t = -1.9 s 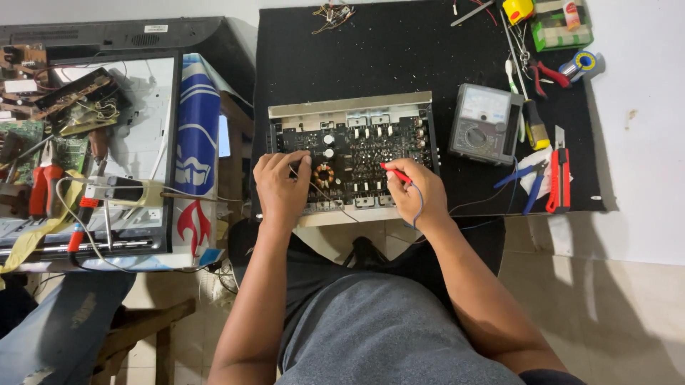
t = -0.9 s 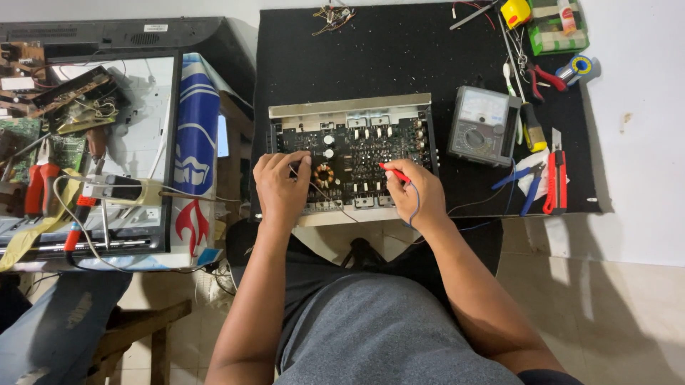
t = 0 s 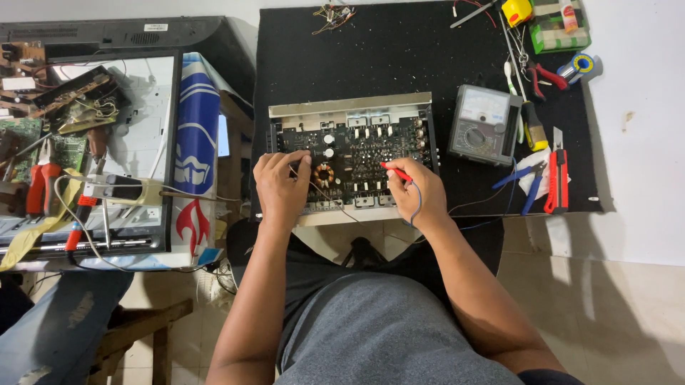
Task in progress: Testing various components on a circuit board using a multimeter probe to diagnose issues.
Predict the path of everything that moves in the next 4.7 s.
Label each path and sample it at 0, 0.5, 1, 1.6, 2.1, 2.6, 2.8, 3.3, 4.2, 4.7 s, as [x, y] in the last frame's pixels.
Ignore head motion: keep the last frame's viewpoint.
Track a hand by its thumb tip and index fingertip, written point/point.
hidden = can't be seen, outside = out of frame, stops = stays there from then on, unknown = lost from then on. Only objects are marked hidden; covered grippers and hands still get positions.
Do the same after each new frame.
red multimeter probe: [399, 172] [400, 173] [401, 173] [401, 173] [401, 174] [422, 167] [427, 161] [433, 164] [432, 170] [430, 169]
right hand: [390, 175]/[387, 170] [391, 174]/[388, 168] [391, 174]/[388, 168] [392, 175]/[389, 169] [392, 174]/[389, 168] [413, 163]/[410, 155] [418, 159]/[420, 152] [421, 163]/[422, 158] [425, 168]/[418, 166] [422, 167]/[416, 165]

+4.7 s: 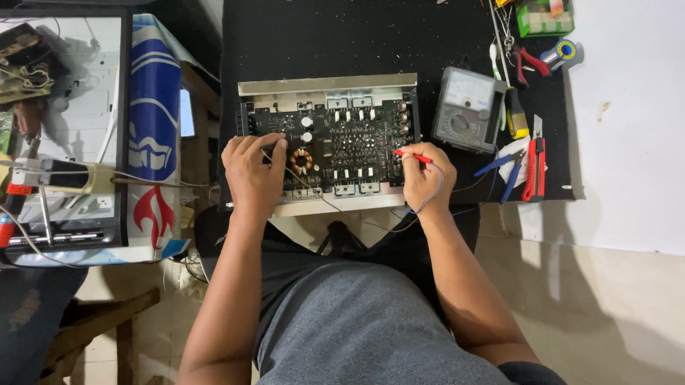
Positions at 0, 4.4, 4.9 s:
left hand: [281, 142]/[283, 137] [282, 155]/[281, 159] [281, 146]/[276, 150]

